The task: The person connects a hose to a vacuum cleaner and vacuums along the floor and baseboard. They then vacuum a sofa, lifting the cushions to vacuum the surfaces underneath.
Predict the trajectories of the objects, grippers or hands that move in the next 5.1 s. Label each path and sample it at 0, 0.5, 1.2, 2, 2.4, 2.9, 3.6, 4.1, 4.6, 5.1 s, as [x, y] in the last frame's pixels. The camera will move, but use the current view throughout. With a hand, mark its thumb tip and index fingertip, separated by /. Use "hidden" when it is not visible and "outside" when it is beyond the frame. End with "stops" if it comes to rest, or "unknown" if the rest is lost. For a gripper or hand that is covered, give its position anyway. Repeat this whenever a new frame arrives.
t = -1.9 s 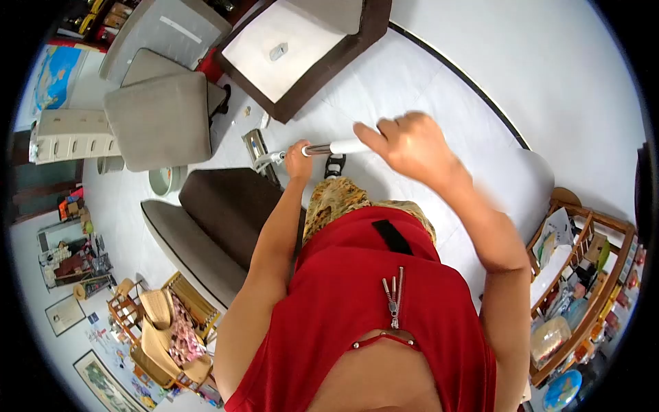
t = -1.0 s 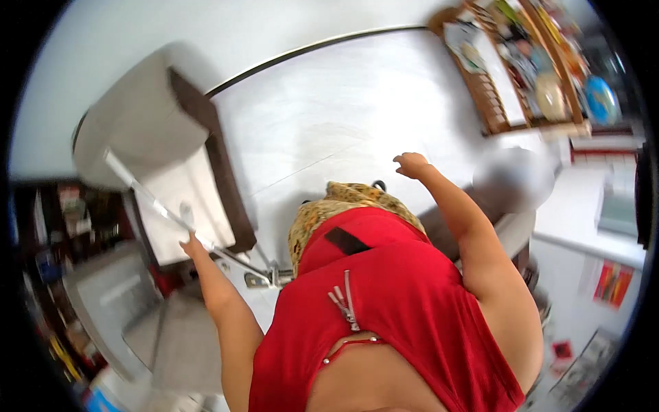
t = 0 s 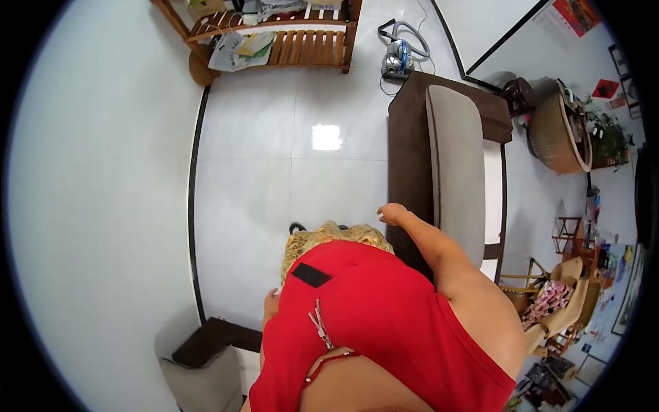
silver and blue canister vacuum cleaner: [396, 62] [396, 62] [396, 62] [396, 62] [398, 62] [392, 79] [364, 90] [355, 96] [357, 94] [368, 86]
gray vacuum hose with black nozzle: [410, 33] [410, 33] [410, 33] [410, 33] [410, 33] [410, 33] [410, 33] [410, 33] [410, 33] [365, 79]
left hand: [281, 292]/[275, 287] [224, 162]/[218, 159] [351, 64]/[350, 62] [406, 57]/[412, 56] [405, 63]/[407, 65] [392, 79]/[388, 79] [359, 91]/[357, 92] [343, 100]/[342, 101] [346, 101]/[345, 102] [376, 77]/[383, 72]
right hand: [380, 222]/[378, 214] [359, 161]/[361, 156] [448, 92]/[459, 90] [454, 102]/[460, 109] [456, 108]/[465, 114] [459, 99]/[467, 105] [464, 102]/[470, 103] [473, 162]/[478, 164] [476, 167]/[482, 162] [463, 109]/[473, 110]

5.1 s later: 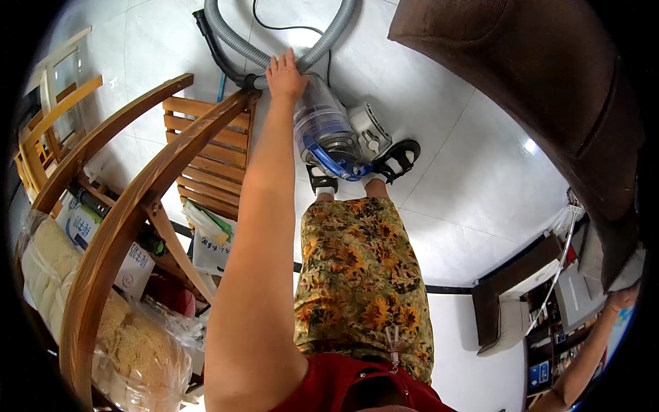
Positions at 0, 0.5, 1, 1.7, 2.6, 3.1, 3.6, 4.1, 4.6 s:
silver and blue canister vacuum cleaner: [338, 132] [338, 132] [338, 132] [328, 137] [368, 190] [362, 188] stops
gray vacuum hose with black nozzle: [283, 64] [388, 53] [416, 149] [328, 317] [317, 363] [298, 361] [322, 327] [332, 317] [340, 347]
left hand: [302, 73]/[291, 51] [362, 121]/[362, 75] [355, 326]/[317, 289] [351, 339]/[329, 323] [373, 351]/[359, 345] [376, 333]/[372, 333] [387, 328]/[381, 329] [396, 324]/[385, 323] [396, 333]/[385, 332]

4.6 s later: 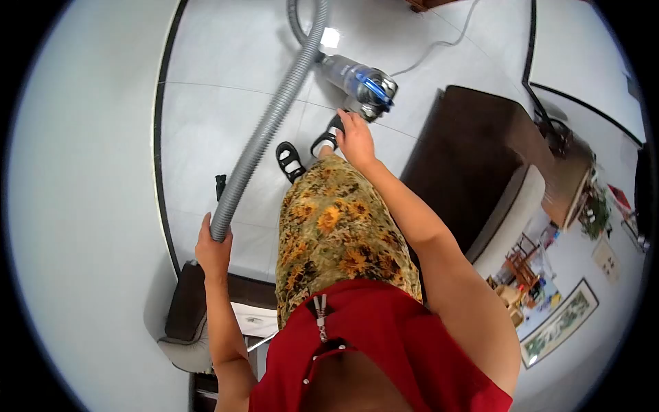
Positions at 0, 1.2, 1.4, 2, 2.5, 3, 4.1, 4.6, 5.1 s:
gray vacuum hose with black nozzle: [274, 115] [229, 96] [229, 81] [301, 163] [281, 260] [268, 295] [223, 52] [224, 17] [215, 15]
left hand: [227, 231]/[209, 214] [234, 216]/[220, 205] [238, 212]/[224, 203] [262, 223]/[252, 196] [219, 260]/[180, 254] [154, 268]/[167, 257] [263, 100]/[242, 83] [232, 154]/[219, 154] [238, 16]/[219, 29]
right hand: [339, 131]/[340, 112] [390, 103]/[386, 89] [390, 103]/[385, 90] [336, 124]/[329, 100] [299, 283]/[279, 273] [335, 310]/[316, 298] [156, 44]/[152, 18] outside outside

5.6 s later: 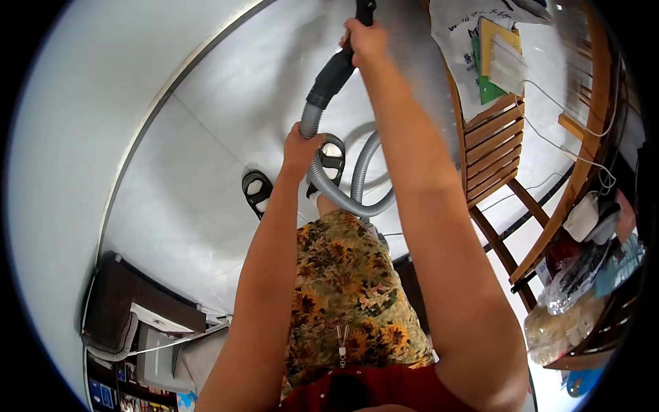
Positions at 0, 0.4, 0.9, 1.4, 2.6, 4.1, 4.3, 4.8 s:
gray vacuum hose with black nozzle: [312, 118] [277, 169] [341, 99] [301, 171] [273, 170] [333, 85] [331, 82] [321, 83]
left hand: [322, 137]/[313, 132] [292, 181]/[284, 179] [350, 114]/[335, 106] [316, 179]/[304, 178] [291, 182]/[274, 181] [350, 104]/[331, 100] [347, 102]/[328, 95] [331, 99]/[316, 85]
right hand: [342, 23]/[352, 21] [282, 69]/[294, 61] [381, 5]/[385, 9] [303, 58]/[309, 53] [313, 45]/[322, 45] outside outside outside

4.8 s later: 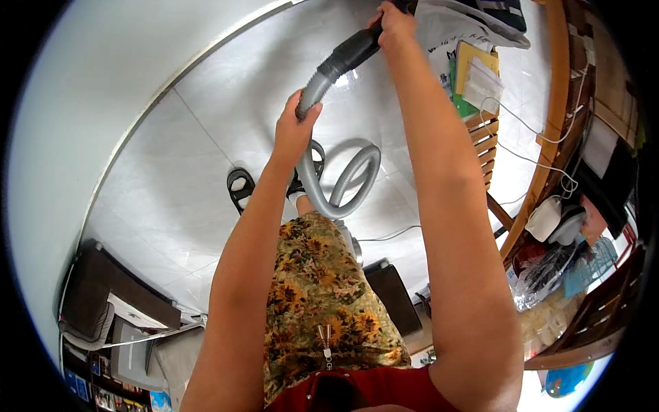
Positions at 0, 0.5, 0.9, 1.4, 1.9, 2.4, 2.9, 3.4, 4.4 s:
gray vacuum hose with black nozzle: [313, 93] [285, 98] [314, 94] [336, 135] [367, 145] [381, 79] [380, 59] [381, 47] [412, 71]
left hand: [321, 106]/[309, 94] [290, 111]/[275, 96] [319, 108]/[304, 90] [338, 156]/[324, 128] [361, 159]/[351, 130] [390, 95]/[373, 67] [386, 68]/[369, 46] [389, 52]/[372, 35] [419, 83]/[405, 61]
right hand: [378, 5]/[386, 6] [353, 8]/[361, 9] [380, 10]/[386, 11] [394, 37]/[398, 38] [454, 56]/[456, 60] [447, 5]/[447, 10] outside/[437, 2] outside [451, 3]/[452, 9]

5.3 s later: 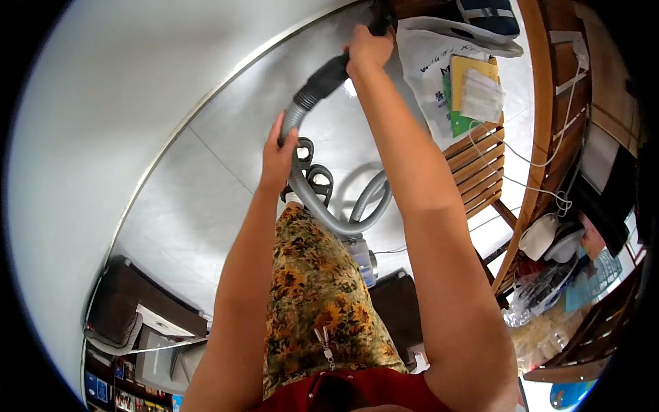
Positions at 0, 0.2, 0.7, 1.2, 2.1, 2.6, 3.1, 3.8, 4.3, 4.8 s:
gray vacuum hose with black nozzle: [293, 117] [275, 113] [280, 108] [287, 139] [233, 219] [223, 232] [225, 251] [246, 269] [225, 245] [209, 265]
left hand: [295, 131]/[284, 115] [277, 121]/[269, 109] [282, 121]/[268, 105] [289, 156]/[274, 136] [239, 232]/[228, 217] [230, 241]/[222, 226] [236, 253]/[233, 247] [245, 256]/[228, 242] [223, 225]/[207, 207] [209, 251]/[194, 236]
right hand: [355, 30]/[369, 30] [335, 30]/[357, 30] [360, 41]/[366, 42] [350, 57]/[356, 57] [247, 128]/[254, 126] [219, 157]/[227, 152] [197, 187]/[204, 176] [211, 212]/[226, 186] [208, 180]/[217, 170] [188, 214]/[194, 203]

